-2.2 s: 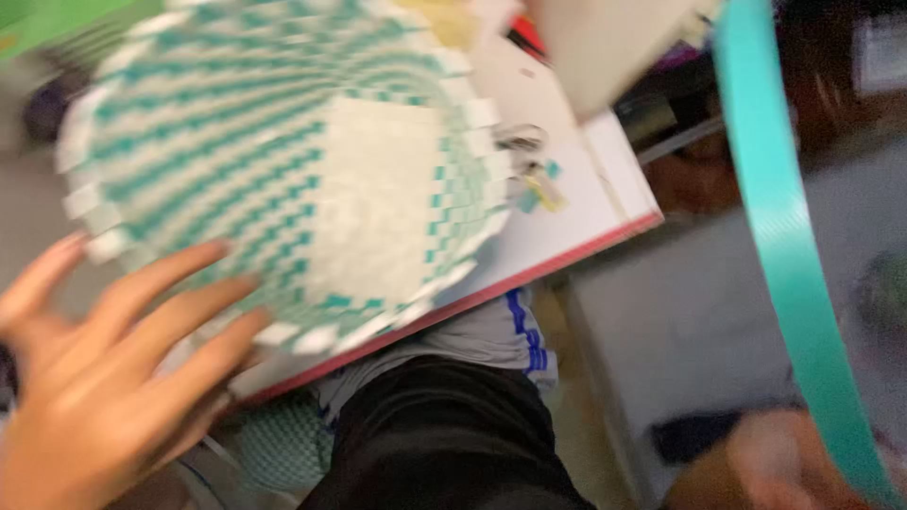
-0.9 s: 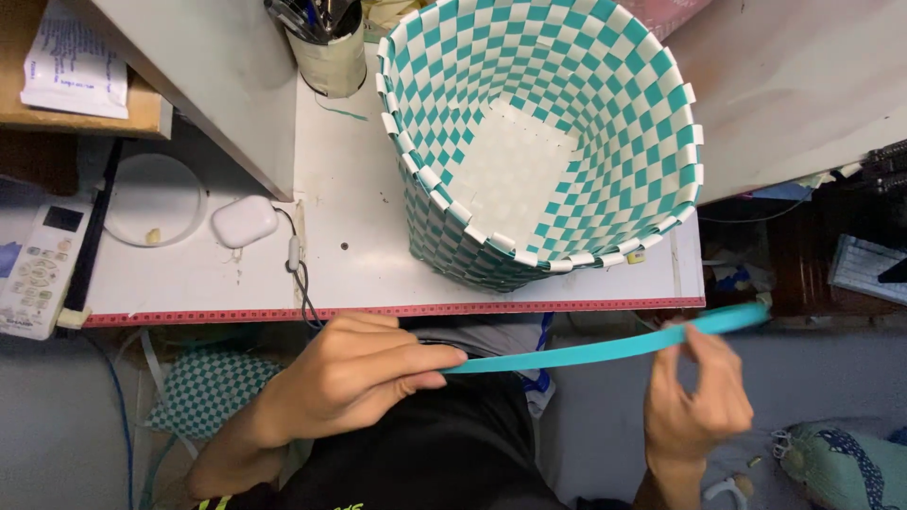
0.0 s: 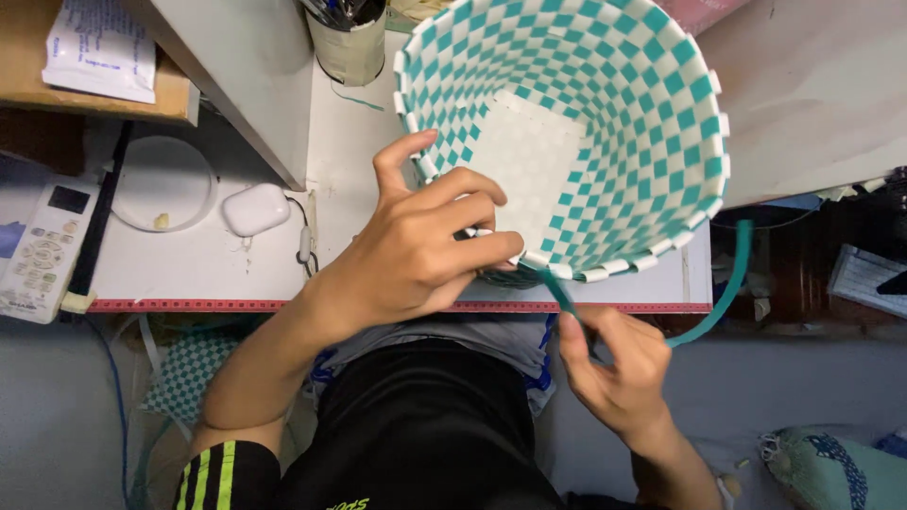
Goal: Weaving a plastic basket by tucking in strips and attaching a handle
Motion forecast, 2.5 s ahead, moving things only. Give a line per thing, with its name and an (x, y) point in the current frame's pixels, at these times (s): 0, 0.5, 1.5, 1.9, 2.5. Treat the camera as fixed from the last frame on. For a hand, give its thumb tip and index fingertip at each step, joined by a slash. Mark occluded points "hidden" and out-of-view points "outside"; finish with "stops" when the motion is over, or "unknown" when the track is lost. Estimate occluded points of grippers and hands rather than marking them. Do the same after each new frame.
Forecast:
teal plastic handle strip: (687, 336) (599, 291) (597, 268) (572, 289) (534, 333)
left hand: (487, 223)/(508, 249) (478, 222)/(519, 255) (475, 230)/(522, 263) (476, 221)/(511, 249) (482, 245)/(504, 266)
right hand: (565, 318)/(568, 324) (618, 312)/(618, 311) (641, 284)/(608, 257) (582, 305)/(588, 302) (539, 297)/(533, 305)

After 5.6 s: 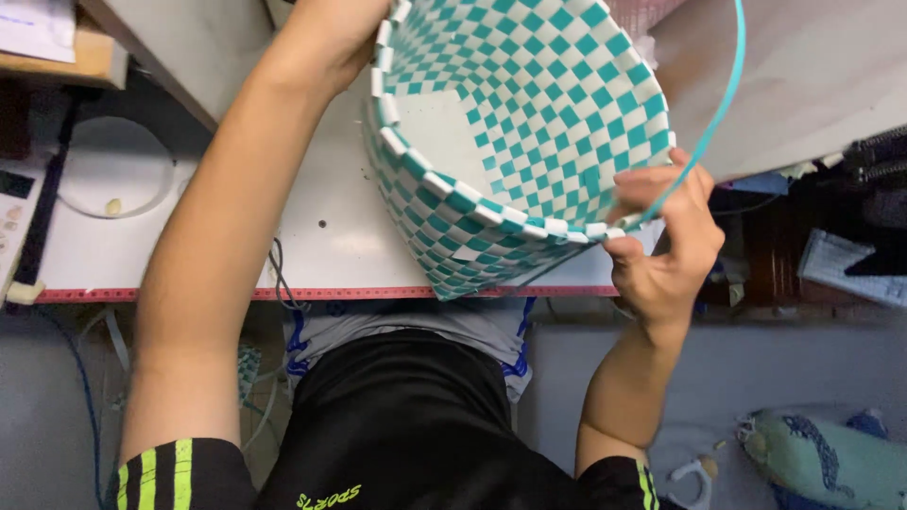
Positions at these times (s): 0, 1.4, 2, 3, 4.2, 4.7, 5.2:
teal and white woven basket: (513, 142) (509, 121) (515, 119) (545, 130) (573, 123) (562, 119) (550, 138)
teal plastic handle strip: (734, 78) (720, 110) (831, 35) (818, 102) (861, 27) (847, 78) (757, 129)
left hand: (360, 52)/(360, 46) outside outside/(395, 7) outside (433, 71)/(451, 96) (424, 36)/(428, 49) (419, 77)/(415, 73)

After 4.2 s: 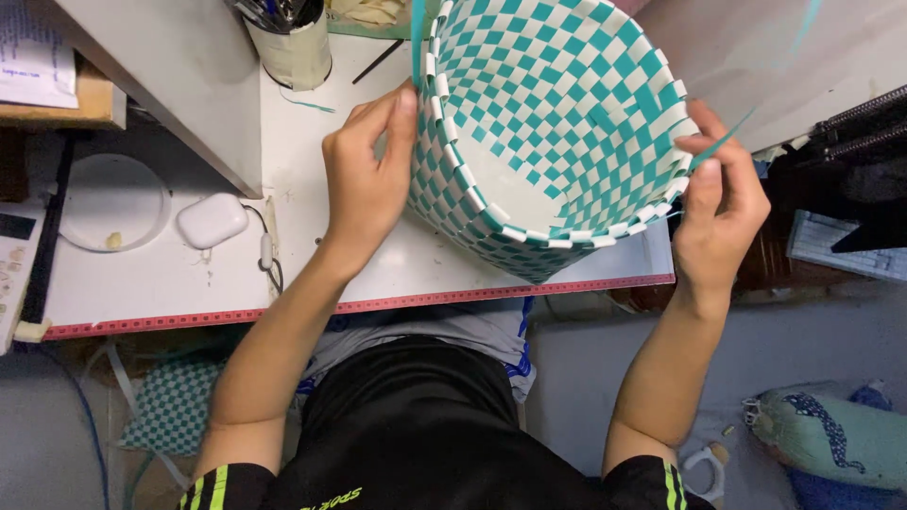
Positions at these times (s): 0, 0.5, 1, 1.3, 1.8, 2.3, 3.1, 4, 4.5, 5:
teal and white woven basket: (546, 139) (535, 136) (524, 156) (498, 202) (475, 179) (494, 173) (528, 138) (543, 136) (534, 127) (548, 122)
teal plastic handle strip: (801, 35) (795, 82) (713, 137) (684, 142) outside (667, 33) (780, 144) (786, 124) (755, 133) (824, 140)
left hand: (407, 101)/(428, 121) (396, 68)/(402, 80) (394, 108)/(390, 105) (394, 174)/(397, 150) (403, 122)/(412, 85) (465, 189)/(463, 198) (528, 192)/(474, 204) (537, 255)/(503, 256) (522, 265)/(479, 244) (510, 219)/(494, 229)
right hand: (710, 159)/(680, 148) (694, 150)/(676, 151) (656, 165)/(662, 160) (365, 129)/(406, 139) (470, 74)/(430, 94) (476, 185)/(501, 176) (574, 221)/(595, 230) (576, 208)/(584, 257) (584, 222)/(589, 273) (535, 231)/(553, 271)

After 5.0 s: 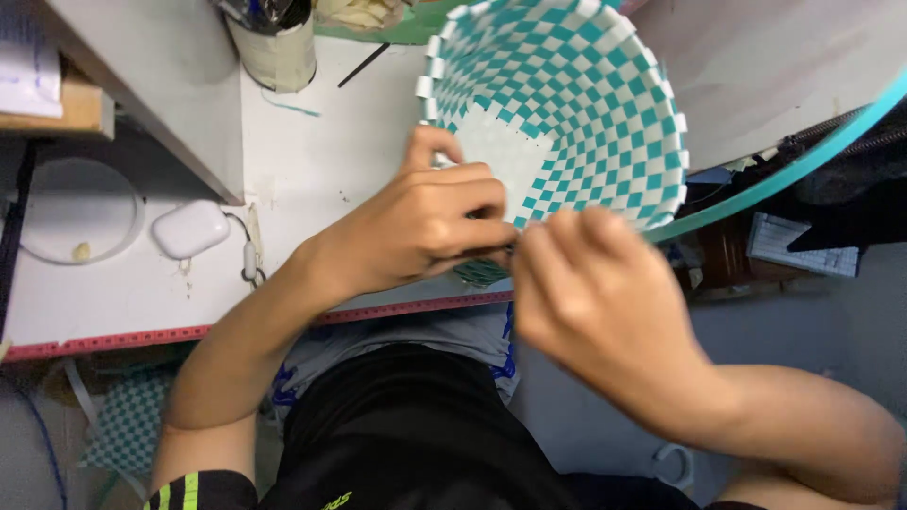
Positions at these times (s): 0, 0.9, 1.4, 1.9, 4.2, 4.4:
teal and white woven basket: (553, 135) (539, 128) (529, 147) (523, 154) (450, 170) (472, 148)
teal plastic handle strip: (815, 159) (725, 44) (816, 67) (792, 104) (711, 93) (755, 108)
left hand: (514, 229)/(498, 239) (405, 110)/(405, 80) (404, 55)/(421, 12) (404, 101)/(421, 76) unknown
right hand: (541, 241)/(557, 279) (473, 243)/(481, 217) (691, 166)/(718, 128) (658, 152)/(648, 147) (518, 286)/(543, 264) (579, 229)/(592, 221)

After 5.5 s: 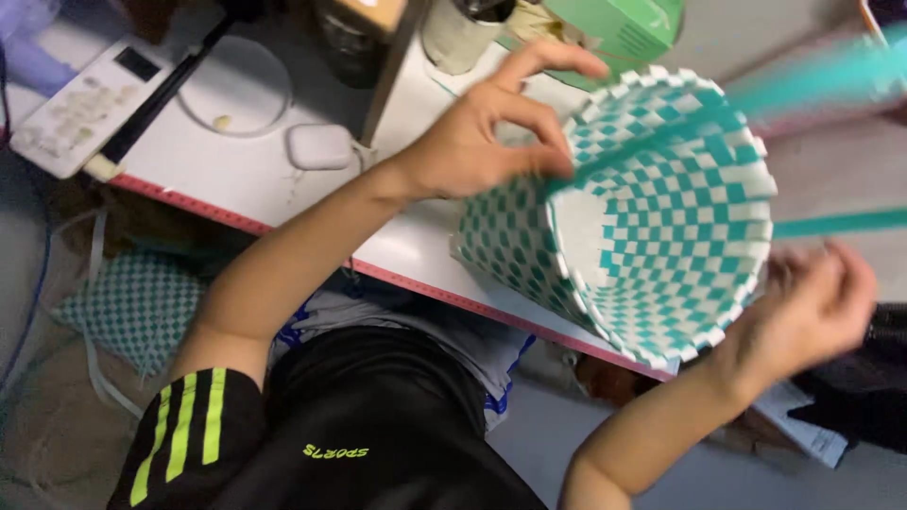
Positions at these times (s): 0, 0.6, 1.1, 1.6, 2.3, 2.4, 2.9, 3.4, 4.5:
teal and white woven basket: (631, 215) (644, 129) (655, 124) (659, 131) (668, 138) (669, 136) (661, 143) (669, 151) (674, 165)
teal plastic handle strip: (808, 78) (816, 219) (830, 184) (825, 281) (844, 253) (846, 268) (823, 276) (826, 254) (870, 244)
left hand: (574, 170)/(562, 174) (612, 215)/(597, 216) (609, 208)/(588, 201) (567, 171)/(603, 189) (588, 181)/(623, 190) (586, 176)/(620, 189) (576, 164)/(570, 191) (587, 166)/(574, 196) (636, 251)/(612, 272)
right hand: (818, 254)/(829, 246) (808, 235)/(758, 225) (829, 203)/(803, 202) (609, 225)/(611, 230) (625, 220)/(627, 218) (624, 233)/(625, 227) (609, 221)/(614, 235) (613, 232)/(612, 238) (623, 286)/(671, 281)

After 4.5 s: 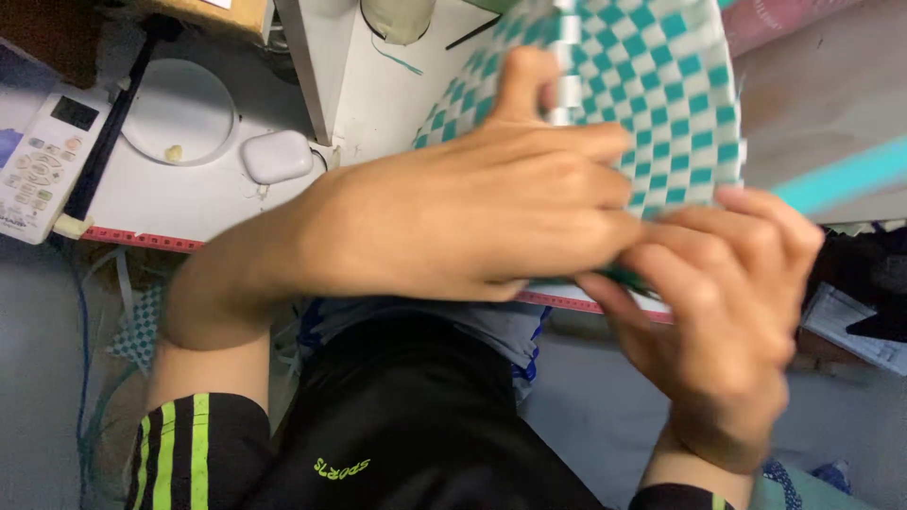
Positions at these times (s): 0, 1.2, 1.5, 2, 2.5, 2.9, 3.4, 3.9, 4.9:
teal and white woven basket: (609, 120) (665, 193) (669, 197) (672, 202) (653, 194) (632, 189) (634, 188) (634, 191) (623, 201)
teal plastic handle strip: (843, 177) hidden hidden hidden hidden (622, 309) (631, 310) hidden hidden
left hand: (584, 224)/(558, 253) (602, 216)/(554, 90) (601, 207)/(558, 100) (609, 217)/(561, 111) (600, 209)/(557, 107) (571, 196)/(524, 95) (569, 199)/(527, 97) (569, 201)/(526, 105) (571, 205)/(531, 114)
right hand: (577, 265)/(628, 251) (688, 308)/(693, 341) (683, 311)/(700, 366) (678, 309)/(672, 315) (651, 306)/(651, 305) (643, 334)/(642, 351) (647, 337)/(643, 370) (638, 307)/(640, 347) (612, 315)/(626, 303)

